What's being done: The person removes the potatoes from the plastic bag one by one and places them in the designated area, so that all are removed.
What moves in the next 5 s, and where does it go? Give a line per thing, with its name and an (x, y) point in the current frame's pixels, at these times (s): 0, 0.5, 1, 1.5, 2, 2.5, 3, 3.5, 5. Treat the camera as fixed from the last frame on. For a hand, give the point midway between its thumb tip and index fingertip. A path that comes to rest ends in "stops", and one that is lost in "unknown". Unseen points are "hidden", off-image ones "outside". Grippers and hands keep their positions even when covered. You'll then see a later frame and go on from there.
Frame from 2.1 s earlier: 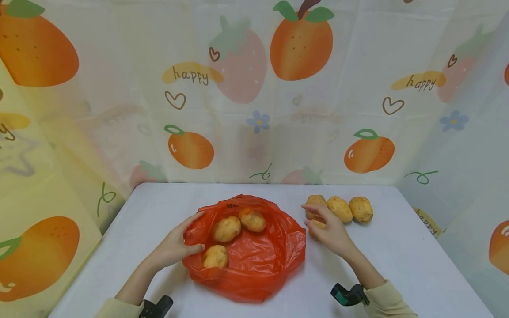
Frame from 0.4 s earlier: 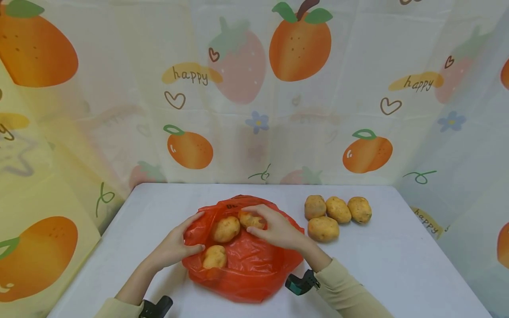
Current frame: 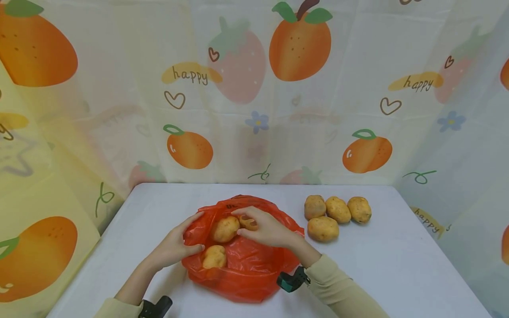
long yellow potato: (214, 259) (214, 259) (214, 259) (214, 259) (214, 259) (214, 259) (213, 260) (213, 261) (224, 253)
right hand: (230, 222) (222, 228) (215, 234) (208, 242) (205, 247) (208, 254) (207, 256) (206, 261) (217, 248)

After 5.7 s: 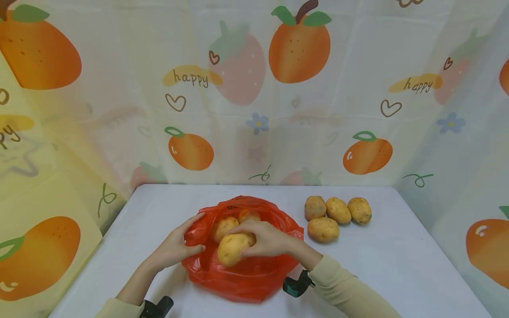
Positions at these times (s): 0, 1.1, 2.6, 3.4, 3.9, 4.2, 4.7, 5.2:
long yellow potato: (235, 248) (257, 242) (313, 225) (342, 221) (350, 223) (354, 224) (357, 228) (357, 232)
right hand: (229, 242) (253, 237) (311, 223) (339, 217) (347, 219) (351, 220) (353, 224) (353, 227)

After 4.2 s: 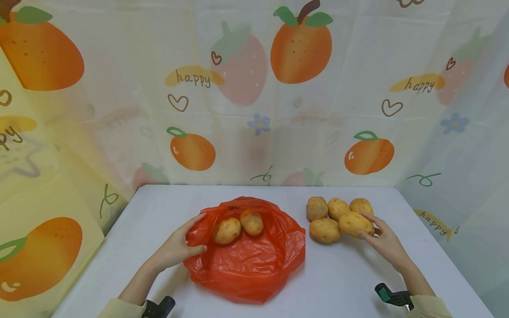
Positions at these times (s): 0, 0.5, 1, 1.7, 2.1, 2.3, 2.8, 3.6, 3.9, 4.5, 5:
right hand: (353, 221) (355, 224) (355, 228) (354, 229) (354, 228) (354, 228) (357, 228) (359, 217) (353, 214) (330, 211) (312, 212)

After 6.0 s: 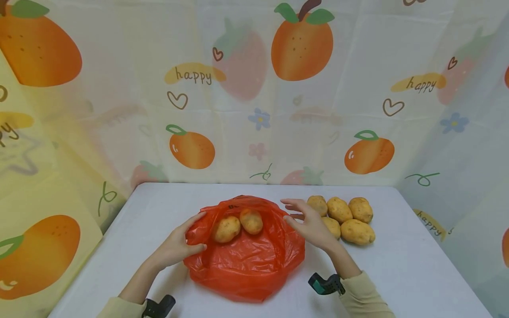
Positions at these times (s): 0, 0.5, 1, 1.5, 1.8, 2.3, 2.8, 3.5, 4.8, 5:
right hand: (278, 209) (264, 209) (255, 210) (249, 212) (248, 213) (247, 212) (246, 215) (246, 214) (250, 212) (249, 212)

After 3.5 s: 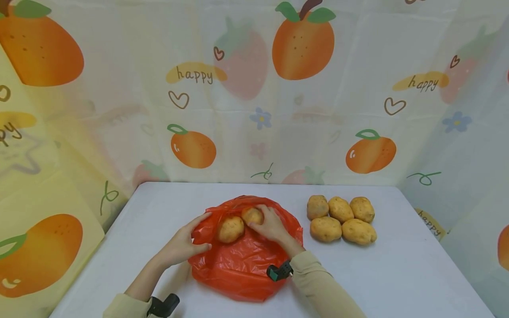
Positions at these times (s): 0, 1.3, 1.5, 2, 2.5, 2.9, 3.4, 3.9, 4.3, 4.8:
oval yellow-brown potato: (254, 217) (258, 214) (258, 214) (264, 207) (272, 204) (279, 203) (290, 205) (302, 209) (310, 215) (317, 222)
right hand: (247, 214) (251, 212) (250, 211) (258, 205) (265, 202) (274, 201) (285, 203) (297, 207) (304, 212) (314, 220)

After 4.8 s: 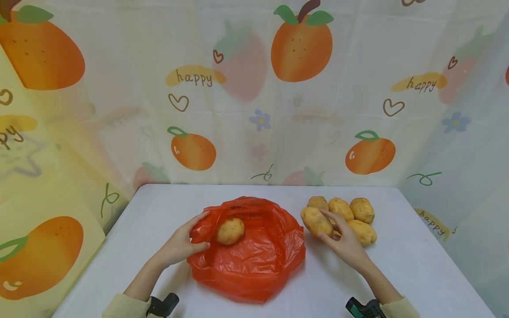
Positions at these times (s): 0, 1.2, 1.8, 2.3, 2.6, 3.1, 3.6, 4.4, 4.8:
oval yellow-brown potato: (317, 223) (331, 244) (331, 252) (334, 255) stops
right hand: (313, 221) (326, 242) (326, 250) (328, 253) (331, 255) (330, 256) (330, 255) (330, 254) (332, 251)

